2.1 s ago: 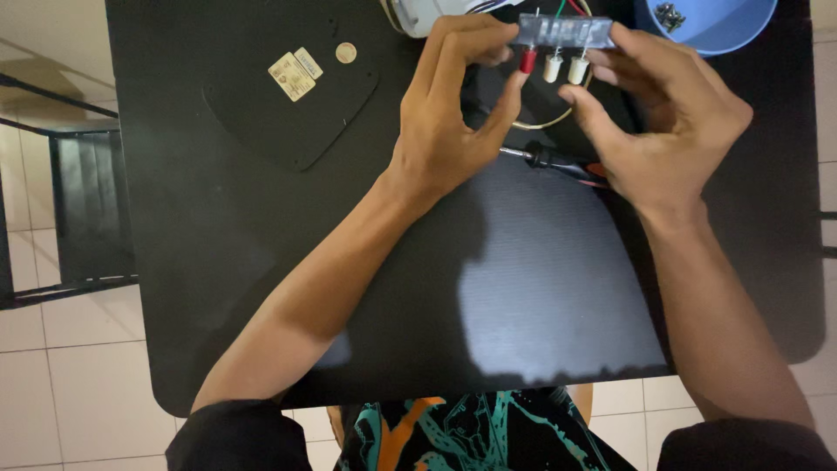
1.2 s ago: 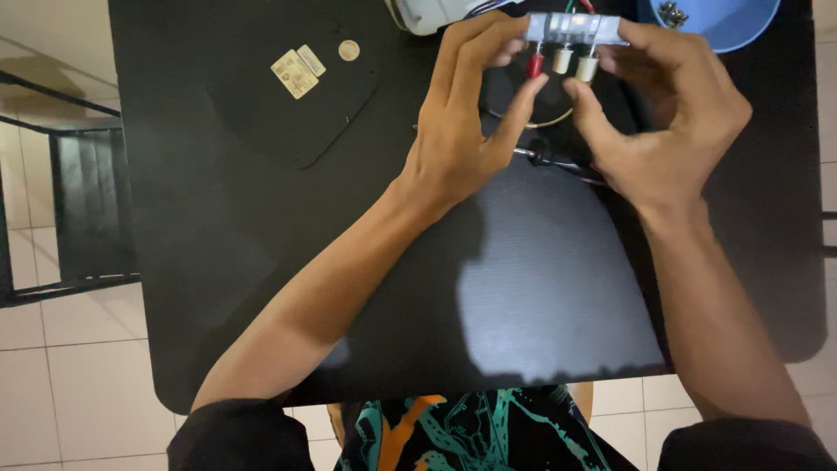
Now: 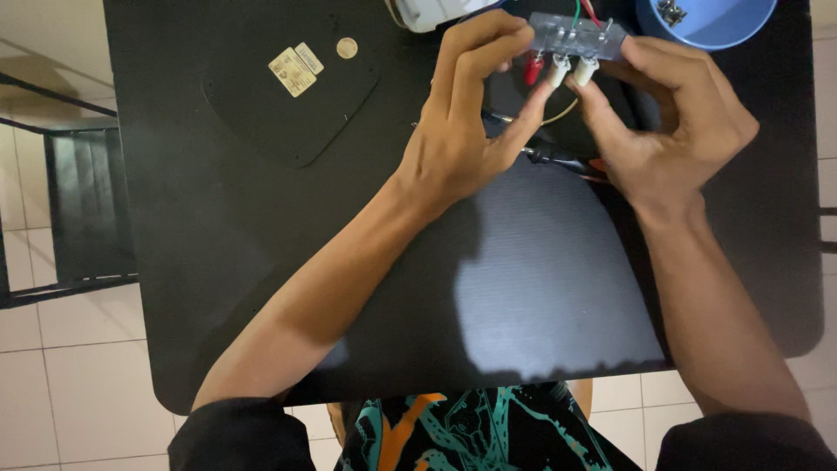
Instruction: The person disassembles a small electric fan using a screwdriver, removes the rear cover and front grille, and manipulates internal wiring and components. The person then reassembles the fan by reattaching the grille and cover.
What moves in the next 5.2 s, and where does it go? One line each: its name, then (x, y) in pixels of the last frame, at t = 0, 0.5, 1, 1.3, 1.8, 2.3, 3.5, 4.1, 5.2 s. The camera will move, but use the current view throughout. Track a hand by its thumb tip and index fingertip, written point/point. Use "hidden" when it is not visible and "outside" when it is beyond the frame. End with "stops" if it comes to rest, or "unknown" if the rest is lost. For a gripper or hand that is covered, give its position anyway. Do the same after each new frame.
push-button switch block: (574, 41) (578, 39) (585, 30) (587, 29) (591, 32) (599, 43) (595, 44) (549, 50) (481, 115)
white electric desk fan: (438, 10) (438, 10) (438, 10) (438, 10) (438, 10) (438, 10) (438, 10) (438, 10) outside
left hand: (550, 86)/(523, 33) (546, 81)/(522, 33) (537, 76)/(528, 27) (537, 78)/(528, 26) (545, 78)/(537, 34) (537, 73)/(528, 57) (539, 93)/(539, 42) (506, 84)/(511, 29) (409, 16)/outside
right hand: (583, 78)/(628, 45) (577, 80)/(628, 52) (566, 88)/(636, 22) (572, 82)/(638, 27) (578, 79)/(644, 29) (579, 78)/(652, 47) (581, 94)/(646, 56) (551, 87)/(589, 54) outside

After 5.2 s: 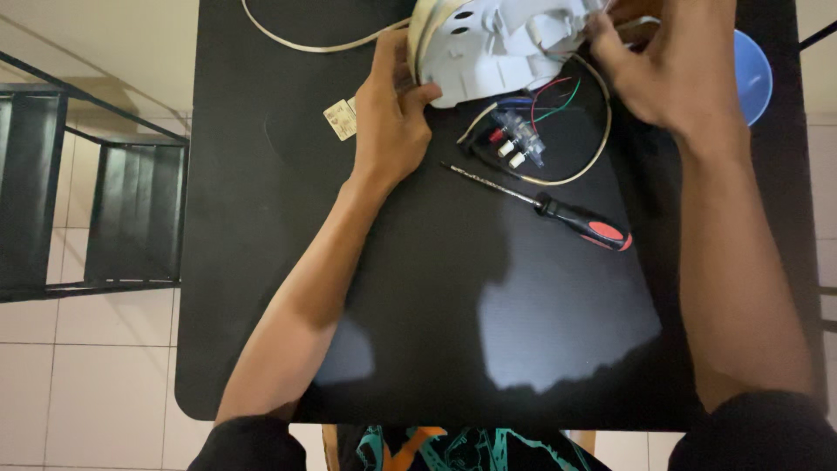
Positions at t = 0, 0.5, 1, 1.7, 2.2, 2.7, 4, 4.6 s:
white electric desk fan: (504, 46) (403, 46) (382, 40) (505, 24) (526, 20) (528, 10) (501, 0) outside
left hand: (428, 85)/(422, 36) (319, 50)/outside (301, 33)/outside (355, 12)/outside outside outside outside outside
right hand: (608, 26)/(614, 0) (494, 77)/(511, 32) (471, 90)/(490, 38) outside/(630, 0) outside outside outside outside

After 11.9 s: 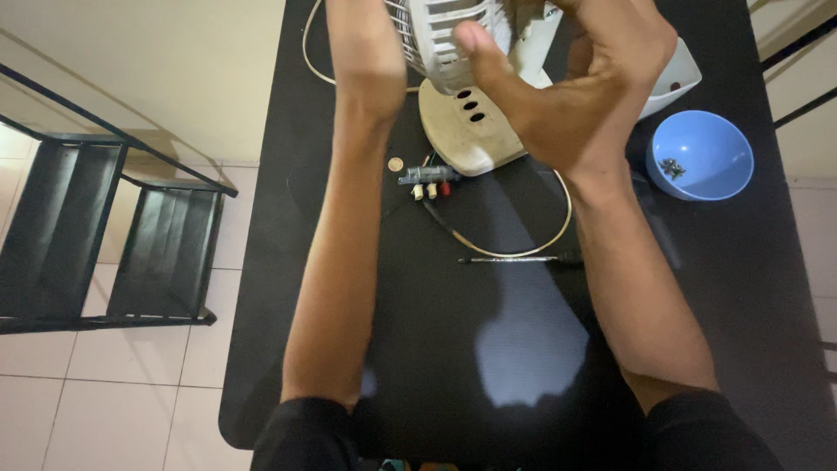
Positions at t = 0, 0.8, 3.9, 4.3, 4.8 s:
white electric desk fan: (494, 85) hidden (514, 73) (526, 61) (528, 61)
round front fan grille: (408, 33) hidden (456, 25) (484, 17) (466, 16)
right hand: (478, 34)/(519, 0) (585, 234)/(600, 213) unknown

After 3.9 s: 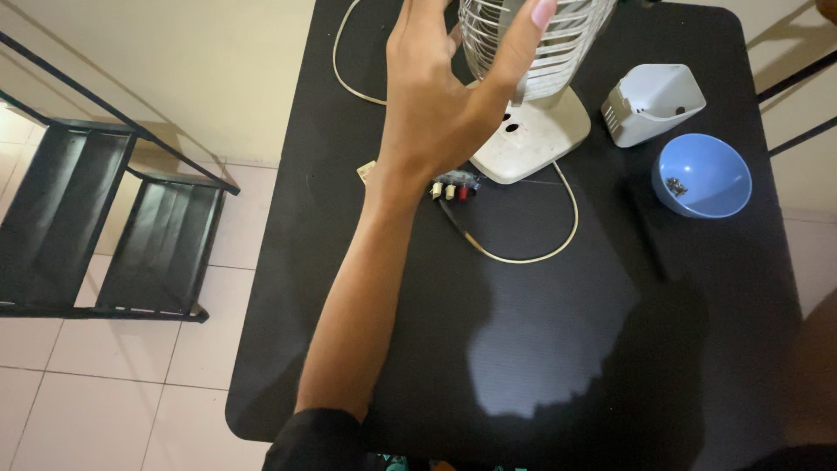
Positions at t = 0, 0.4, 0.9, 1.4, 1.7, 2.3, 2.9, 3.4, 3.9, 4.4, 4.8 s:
white electric desk fan: (539, 92) (553, 81) (555, 81) (547, 83) (560, 87) (555, 93) (590, 101) (659, 100) (597, 89) (622, 97) (620, 94)
round front fan grille: (484, 39) (514, 34) (495, 30) (468, 27) (472, 37) (455, 47) (498, 46) (617, 52) (618, 33) (686, 54) (678, 51)
red and black screwdriver: hidden hidden hidden (665, 179) (588, 230) (650, 248) (662, 251) stops
left hand: (538, 23)/outside (583, 32)/outside (554, 11)/outside outside outside outside (541, 43)/outside (607, 92)/(578, 62) outside outside outside

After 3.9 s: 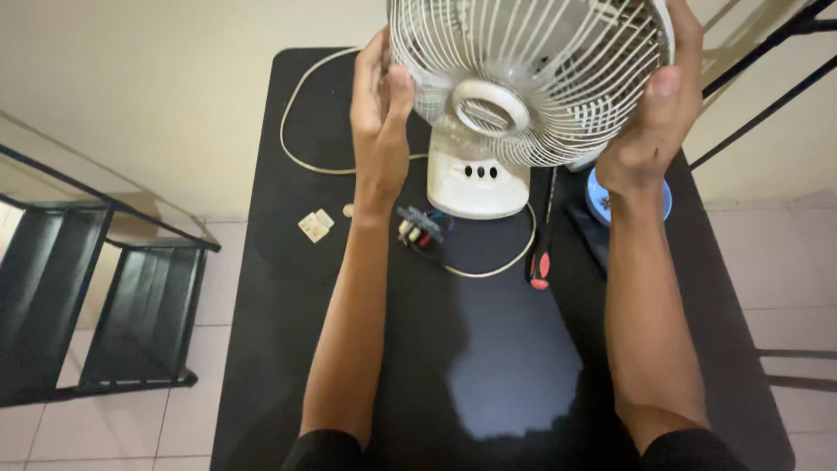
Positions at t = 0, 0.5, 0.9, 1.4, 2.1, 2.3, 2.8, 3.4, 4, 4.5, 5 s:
white electric desk fan: (504, 131) (521, 136) (517, 135) (510, 134) (513, 139) (511, 137) (502, 146) (495, 150) (496, 135) (505, 95) (504, 129)
round front fan grille: (510, 89) (559, 101) (549, 100) (545, 95) (541, 98) (540, 95) (525, 95) (516, 101) (516, 87) (499, 153) (481, 320)
left hand: (393, 66)/(392, 35) (403, 49)/(397, 60) (439, 2)/outside outside outside/(434, 18) outside/(428, 24) outside outside outside (493, 207)/(436, 140) (455, 370)/(426, 376)
right hand: (669, 75)/(653, 2) (746, 60)/(676, 18) (742, 52)/(666, 12) (728, 56)/(651, 17) (729, 16)/outside (730, 26)/outside (697, 17)/outside outside outside/(666, 12) outside/(640, 8) (578, 248)/(578, 198)

